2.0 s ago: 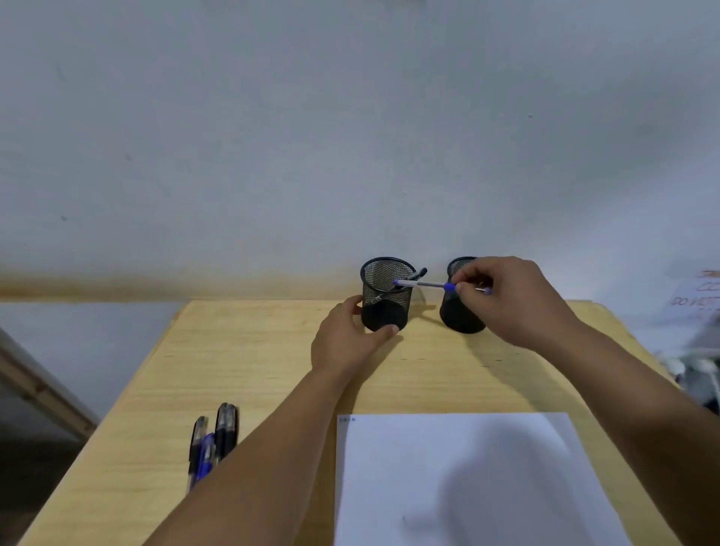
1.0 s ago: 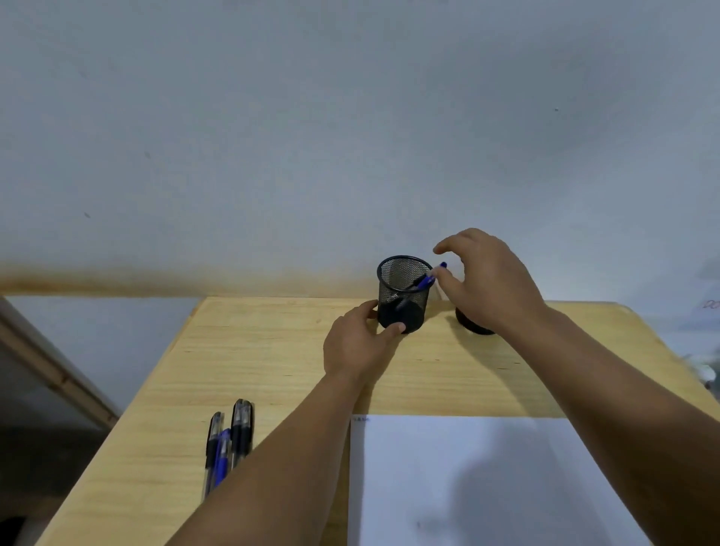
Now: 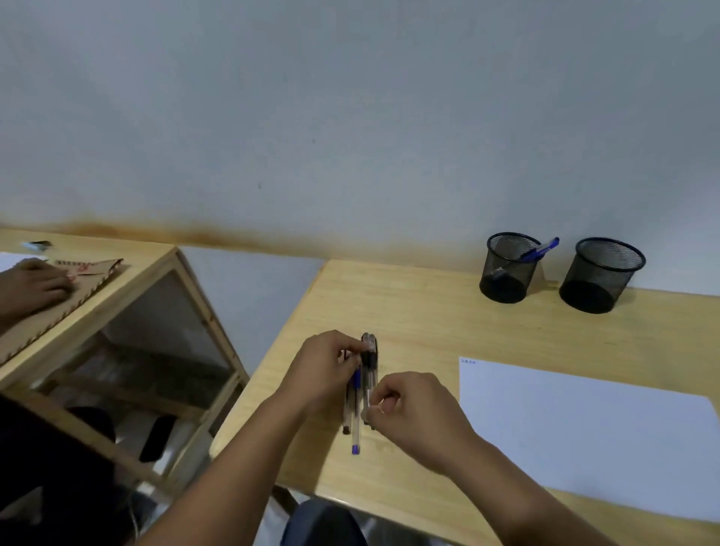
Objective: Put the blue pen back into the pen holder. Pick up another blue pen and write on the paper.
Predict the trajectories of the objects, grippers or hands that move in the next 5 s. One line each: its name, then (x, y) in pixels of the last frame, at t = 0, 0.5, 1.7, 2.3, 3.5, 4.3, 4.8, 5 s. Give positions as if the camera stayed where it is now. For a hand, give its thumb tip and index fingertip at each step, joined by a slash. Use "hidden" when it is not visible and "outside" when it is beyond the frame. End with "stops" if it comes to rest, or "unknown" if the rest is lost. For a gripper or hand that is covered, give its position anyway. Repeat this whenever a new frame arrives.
blue pen: (356, 408) (359, 398) (541, 435) (533, 432) (546, 429) (563, 361) (539, 353) (537, 354)
left hand: (355, 354)/(368, 347) (349, 369)/(363, 366) (505, 423)/(504, 410) (498, 411)/(509, 408) (451, 370)/(453, 358) (498, 433)/(485, 409) stops
right hand: (368, 408)/(373, 409) (352, 427)/(367, 428) (526, 435)/(517, 425) (503, 417)/(501, 415) (535, 401)/(530, 380) (526, 360)/(521, 354) (498, 354)/(506, 359) (496, 357)/(504, 359)

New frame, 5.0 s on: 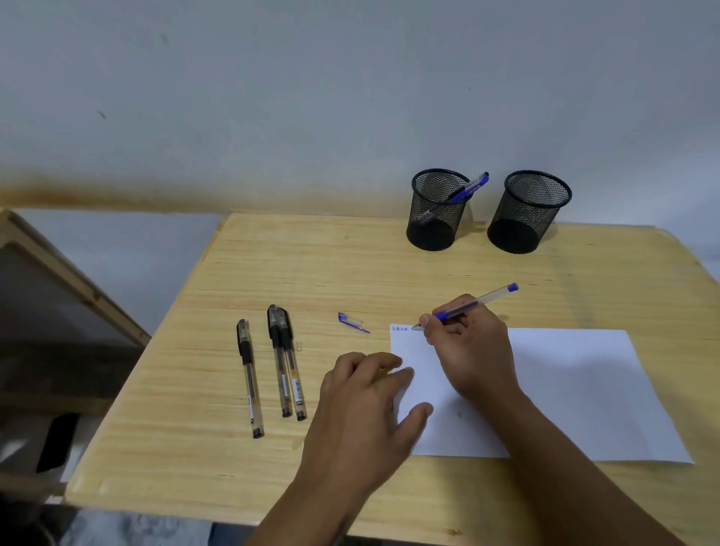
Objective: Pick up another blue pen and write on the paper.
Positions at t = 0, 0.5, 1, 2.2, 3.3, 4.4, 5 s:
blue pen: (467, 306) (463, 307) (463, 308) (464, 305) (506, 313) (591, 385) (568, 392)
blue pen cap: (353, 322) (353, 322) (353, 322) (353, 322) (353, 322) (388, 333) (447, 397)
left hand: (428, 403)/(413, 371) (426, 402)/(413, 370) (426, 404)/(413, 371) (426, 402)/(412, 370) (431, 402)/(417, 364) (376, 335)/(386, 325) (438, 403)/(449, 389)
right hand: (425, 316)/(434, 317) (422, 317)/(429, 316) (423, 317)/(432, 315) (423, 317)/(433, 318) (456, 316)/(459, 322) (510, 387)/(519, 383) (486, 397)/(496, 392)

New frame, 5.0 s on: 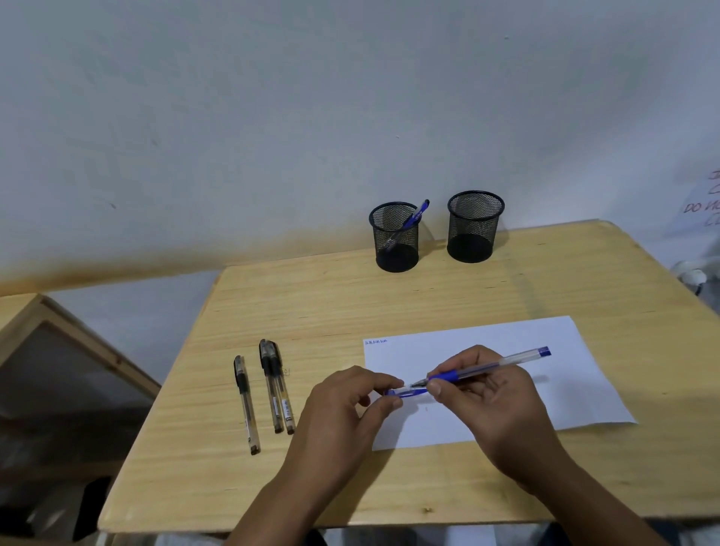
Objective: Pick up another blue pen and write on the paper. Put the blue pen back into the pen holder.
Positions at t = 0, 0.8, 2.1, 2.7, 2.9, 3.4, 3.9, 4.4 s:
blue pen: (484, 367) (485, 391) (486, 280) (436, 210) (424, 208) (395, 233) (406, 226) (406, 226)
blue pen cap: (405, 392) (418, 402) hidden hidden hidden hidden hidden hidden
left hand: (397, 398)/(403, 384) (409, 403)/(418, 396) (389, 312)/(384, 299) (402, 259)/(371, 234) (395, 257)/(377, 234) (395, 257)/(374, 233) (367, 273)/(363, 257) (267, 341)/(285, 336)
right hand: (432, 385)/(438, 379) (429, 405)/(431, 396) (456, 303)/(464, 295) (457, 218)/(448, 214) (440, 201)/(428, 202) (400, 227)/(395, 217) (380, 270)/(380, 246) (282, 414)/(286, 405)

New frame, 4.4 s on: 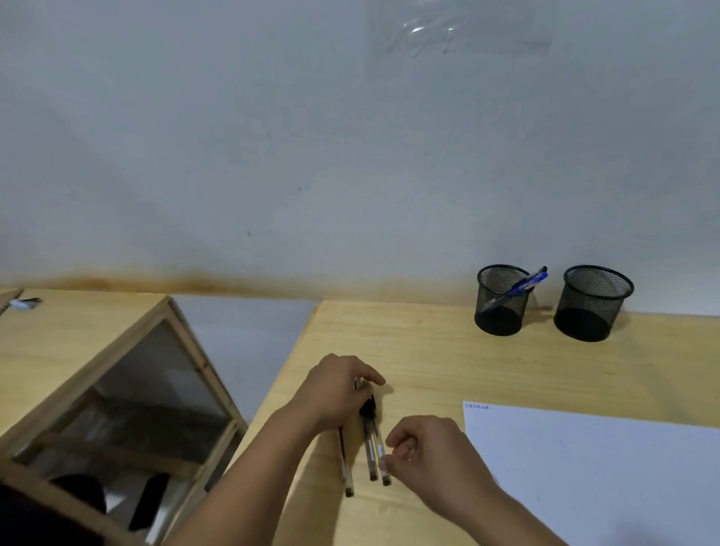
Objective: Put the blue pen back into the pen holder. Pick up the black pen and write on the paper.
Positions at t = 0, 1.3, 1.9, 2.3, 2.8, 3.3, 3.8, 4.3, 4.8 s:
black pen: (378, 439) (526, 464) (549, 477) (545, 472) (561, 478) (550, 454) (564, 402) (551, 390) (548, 393)
black pen cap: hidden hidden (501, 459) (496, 452) (424, 397) (426, 404) stops
left hand: (367, 382)/(384, 380) (506, 457)/(503, 443) (517, 466)/(522, 454) (506, 455)/(509, 446) (426, 395)/(428, 394) (497, 471)/(482, 431) (517, 499)/(492, 443) (513, 496)/(490, 440) (511, 495)/(481, 426)
right hand: (383, 462)/(386, 454) (531, 471)/(524, 471) (525, 471)/(514, 468) (520, 463)/(517, 465) (547, 455)/(539, 433) (547, 442)/(539, 409) (523, 394)/(523, 388) (511, 391)/(514, 396) (504, 395)/(510, 399)

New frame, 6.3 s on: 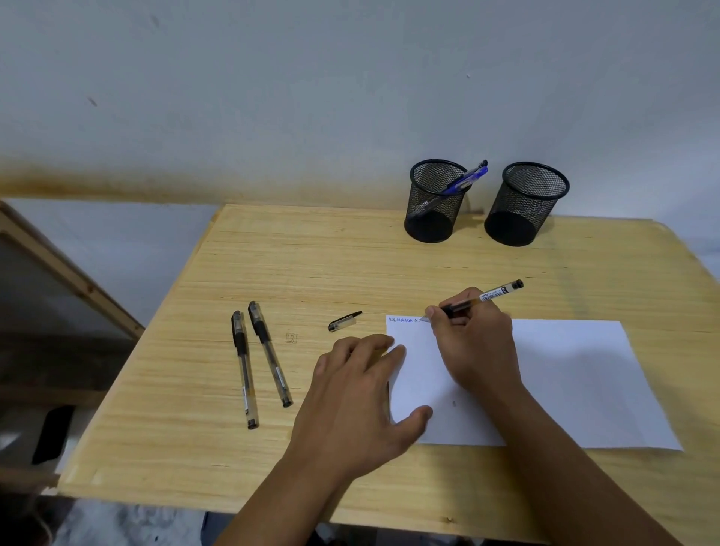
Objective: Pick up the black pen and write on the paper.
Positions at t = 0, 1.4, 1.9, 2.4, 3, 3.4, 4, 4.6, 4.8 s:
black pen: (472, 299) (493, 300) (534, 338) (563, 380) (575, 361) (556, 377) (563, 342) (621, 228) (618, 186)
black pen cap: (344, 321) (344, 321) (344, 321) (344, 320) (463, 349) (479, 372) hidden hidden hidden
left hand: (428, 405)/(404, 343) (429, 406)/(405, 343) (413, 380)/(398, 330) (346, 319)/(342, 318) (449, 356)/(453, 349) (466, 373)/(473, 364) (488, 384)/(502, 378) (535, 267)/(516, 247) (538, 229)/(498, 207)
right hand: (430, 307)/(439, 310) (448, 301)/(453, 307) (479, 337)/(487, 341) (505, 380)/(511, 384) (506, 362)/(521, 358) (494, 383)/(505, 375) (522, 373)/(525, 353) (633, 254)/(634, 247) (646, 194)/(632, 190)

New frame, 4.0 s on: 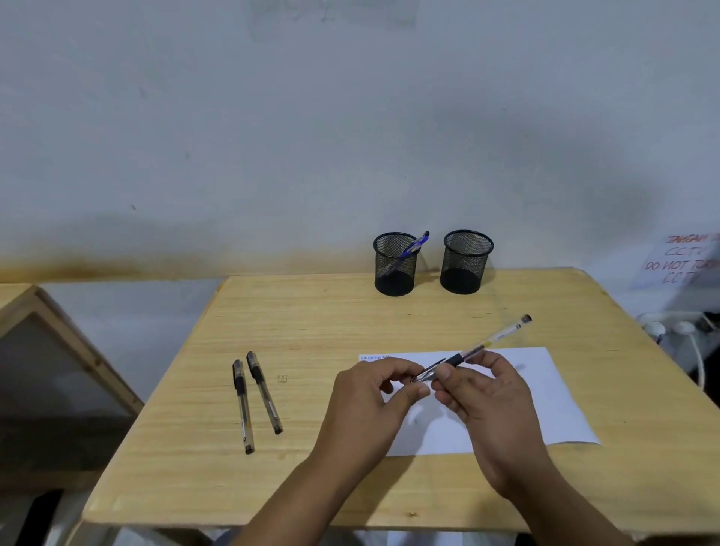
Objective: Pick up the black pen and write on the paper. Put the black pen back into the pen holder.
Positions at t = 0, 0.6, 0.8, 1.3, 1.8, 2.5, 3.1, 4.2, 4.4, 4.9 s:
black pen: (472, 350) (517, 272) (515, 243) (485, 250) (476, 253) stops
black pen: (264, 392) (264, 392) (264, 392) (264, 392) (264, 392) (264, 392) (280, 388) (404, 387) (405, 387) (435, 402)
black pen cap: hidden hidden hidden hidden hidden hidden hidden (370, 381) (366, 377) (315, 365)
black pen: (243, 406) (243, 406) (243, 406) (243, 406) (243, 406) (243, 406) (251, 409) (244, 385) stops
left hand: (424, 386)/(430, 378) (463, 304)/(450, 291) (470, 278)/(442, 264) (477, 264)/(449, 252) (452, 295)/(429, 277) (242, 359)/(264, 341) (261, 365)/(272, 356) (377, 378)/(380, 373) (369, 376)/(368, 368) (321, 362)/(321, 355)
right hand: (441, 371)/(450, 362) (528, 289)/(526, 284) (533, 247)/(523, 245) (490, 239)/(490, 241) (500, 264)/(505, 254) (282, 389)/(287, 385) (298, 402)/(289, 394) (381, 380)/(380, 388) (386, 383)/(387, 391) (427, 377)/(422, 363)

